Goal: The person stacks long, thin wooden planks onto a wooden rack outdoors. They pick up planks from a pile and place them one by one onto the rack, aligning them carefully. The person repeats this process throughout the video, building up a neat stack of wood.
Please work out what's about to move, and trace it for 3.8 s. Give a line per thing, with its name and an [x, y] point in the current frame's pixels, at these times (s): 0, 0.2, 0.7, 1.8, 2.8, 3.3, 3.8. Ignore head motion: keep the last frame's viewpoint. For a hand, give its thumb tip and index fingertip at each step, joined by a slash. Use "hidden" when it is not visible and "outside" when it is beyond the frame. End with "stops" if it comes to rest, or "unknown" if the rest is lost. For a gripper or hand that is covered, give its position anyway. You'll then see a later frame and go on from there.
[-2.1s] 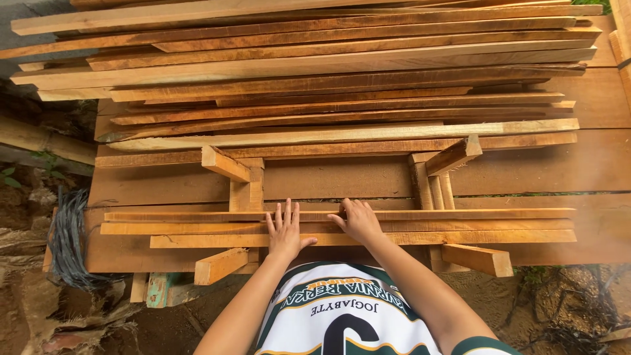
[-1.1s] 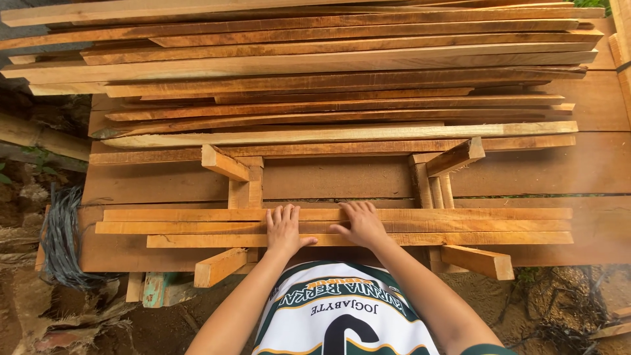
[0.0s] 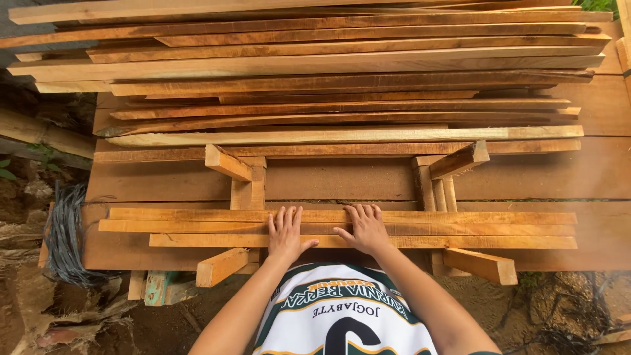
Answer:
orange wooden plank: [342, 216] [342, 215] [342, 213] [339, 186] stops
orange-brown wooden plank: [337, 228] [337, 228] [337, 226] [333, 199] stops
shorter yellow-orange wooden plank: [362, 242] [362, 242] [362, 238] [359, 210] stops
reddish-orange plank with dark knots: [341, 106] [341, 106] [341, 106] [341, 106] [341, 106] [347, 119] [347, 141]
left hand: [317, 243]/[300, 209] [316, 255]/[300, 209] [303, 249]/[299, 207] [306, 220]/[301, 178] [313, 131]/[301, 107] [302, 137]/[301, 114] [298, 146]/[298, 136]
right hand: [335, 229]/[346, 209] [337, 245]/[346, 207] [346, 250]/[348, 207] [347, 219]/[345, 179] [369, 121]/[386, 100] [375, 130]/[386, 109] [382, 149]/[386, 136]

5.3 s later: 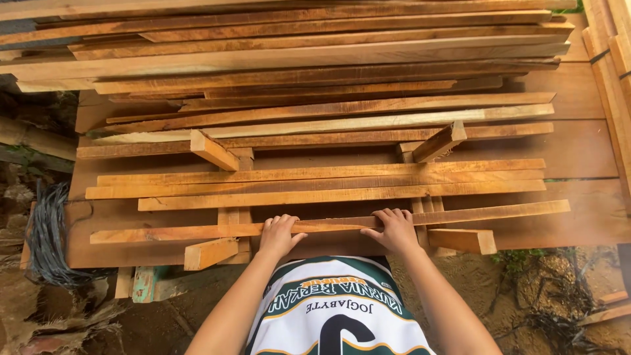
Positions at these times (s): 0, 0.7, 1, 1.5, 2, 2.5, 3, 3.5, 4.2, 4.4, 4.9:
shorter yellow-orange wooden plank: [341, 195] [341, 195] [341, 195] [341, 195] [341, 195] [345, 204] [346, 220] stops
reddish-orange plank with dark knots: [330, 225] [334, 227] [334, 225] [337, 234] [334, 230] [334, 230] [337, 233] stops
left hand: [301, 236]/[296, 221] [304, 235]/[296, 218] [304, 235]/[296, 222] [306, 239]/[303, 222] [302, 232]/[287, 203] [303, 231]/[288, 203] [300, 238]/[287, 216] [299, 236]/[289, 215] [304, 237]/[299, 213] stops
right hand: [366, 232]/[375, 216] [356, 229]/[366, 219] [355, 226]/[362, 220] [358, 221]/[365, 217] [342, 222]/[357, 199] [346, 225]/[359, 201] [351, 225]/[362, 217] [350, 222]/[357, 214] [343, 222]/[353, 214] [341, 224]/[354, 217] [340, 215]/[352, 187]

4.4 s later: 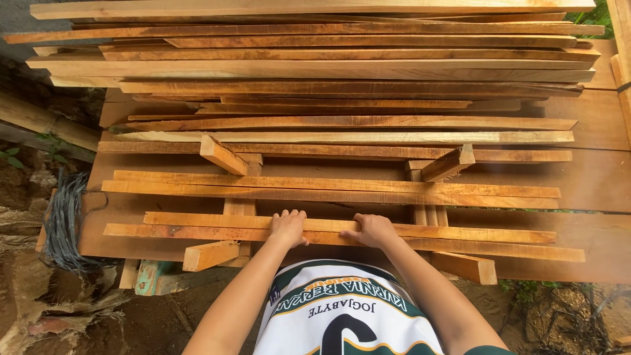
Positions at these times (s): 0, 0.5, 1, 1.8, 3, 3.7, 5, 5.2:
orange wooden plank: [336, 183] [336, 183] [336, 183] [336, 183] [336, 183] [333, 201] stops
orange-brown wooden plank: [330, 195] [330, 195] [325, 195] [323, 210] [333, 212] stops
left hand: [306, 243]/[302, 219] [305, 245]/[302, 219] [316, 217]/[303, 191] [310, 216]/[302, 202] [320, 242]/[302, 204] [322, 242]/[302, 205] [305, 249]/[304, 198] [304, 248]/[305, 199]
right hand: [343, 232]/[357, 226] [343, 223]/[357, 196] [342, 222]/[356, 196] [349, 215]/[360, 209] [340, 195]/[347, 179] [334, 204]/[343, 199] [326, 225]/[336, 197] [328, 218]/[339, 198]

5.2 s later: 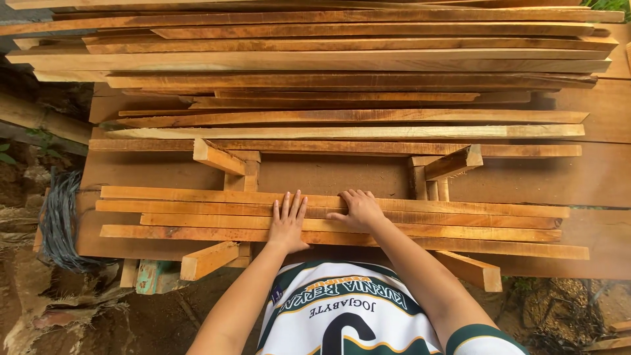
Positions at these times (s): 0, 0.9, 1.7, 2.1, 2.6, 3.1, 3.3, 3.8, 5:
orange wooden plank: [335, 202] [334, 198] [348, 198] [352, 197] [350, 196] [350, 194] [349, 195] stops
orange-brown wooden plank: [328, 213] [328, 213] [328, 213] [328, 213] [328, 213] [328, 213] [328, 213] [337, 209] [343, 209]
reddish-orange plank with dark knots: [343, 239] [317, 234] [326, 233] [336, 229] stops
left hand: [306, 247]/[306, 197] [273, 233]/[288, 206] [304, 247]/[308, 195] [316, 244]/[305, 195] [317, 243]/[303, 196] [314, 242]/[302, 196] [314, 242]/[301, 195] [310, 241]/[305, 194] [312, 246]/[310, 192]
right hand: [330, 218]/[340, 196] [337, 245]/[329, 207] [352, 247]/[346, 198] [348, 220]/[362, 200] [346, 223]/[356, 199] [344, 224]/[353, 195] [344, 227]/[353, 198] [337, 226]/[347, 198] [330, 214]/[343, 188]

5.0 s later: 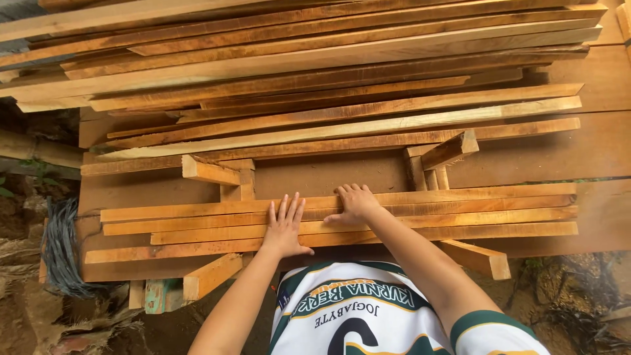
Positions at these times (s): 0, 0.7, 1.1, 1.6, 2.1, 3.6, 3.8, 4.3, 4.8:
left hand: [310, 254]/[304, 200] [308, 254]/[306, 199] [308, 252]/[305, 199] [312, 222]/[295, 197] [312, 223]/[298, 192] [309, 249]/[304, 205] [309, 249]/[304, 205] [307, 250]/[303, 207] [326, 249]/[304, 204]
right hand: [325, 221]/[336, 193] [361, 256]/[357, 200] [362, 250]/[354, 200] [361, 207]/[372, 196] [357, 208]/[365, 192] [345, 213]/[368, 200] [344, 212]/[367, 199] [364, 252]/[361, 210] [352, 225]/[364, 189]

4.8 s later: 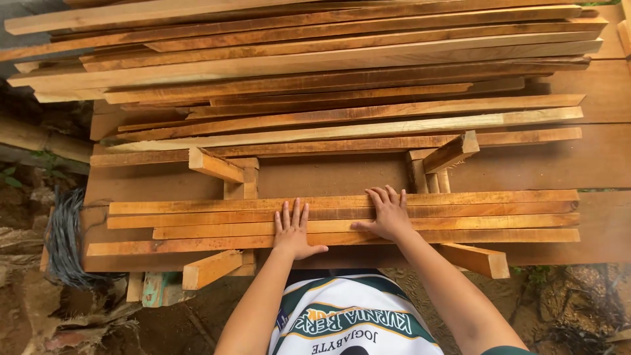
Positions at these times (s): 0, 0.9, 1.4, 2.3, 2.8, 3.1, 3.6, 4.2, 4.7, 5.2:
long pale wooden plank: hidden outside outside [326, 58] [339, 186] [347, 205] [347, 226] [349, 236] [351, 235] [339, 224]
left hand: [327, 249]/[306, 204] [320, 225]/[302, 202] [303, 112]/[293, 100] [272, 75]/[262, 52] [296, 199]/[291, 179] [299, 215]/[301, 201] [298, 239]/[297, 224] [299, 248]/[300, 230] [301, 246]/[299, 231] [301, 235]/[300, 218]
right hand: [353, 225]/[366, 190] [359, 212]/[369, 198] [354, 105]/[369, 87] [385, 71]/[398, 40] [383, 182]/[401, 178] [375, 215]/[383, 200] [380, 237]/[381, 219] [384, 245]/[384, 227] [383, 245]/[387, 226] [379, 237]/[388, 219]

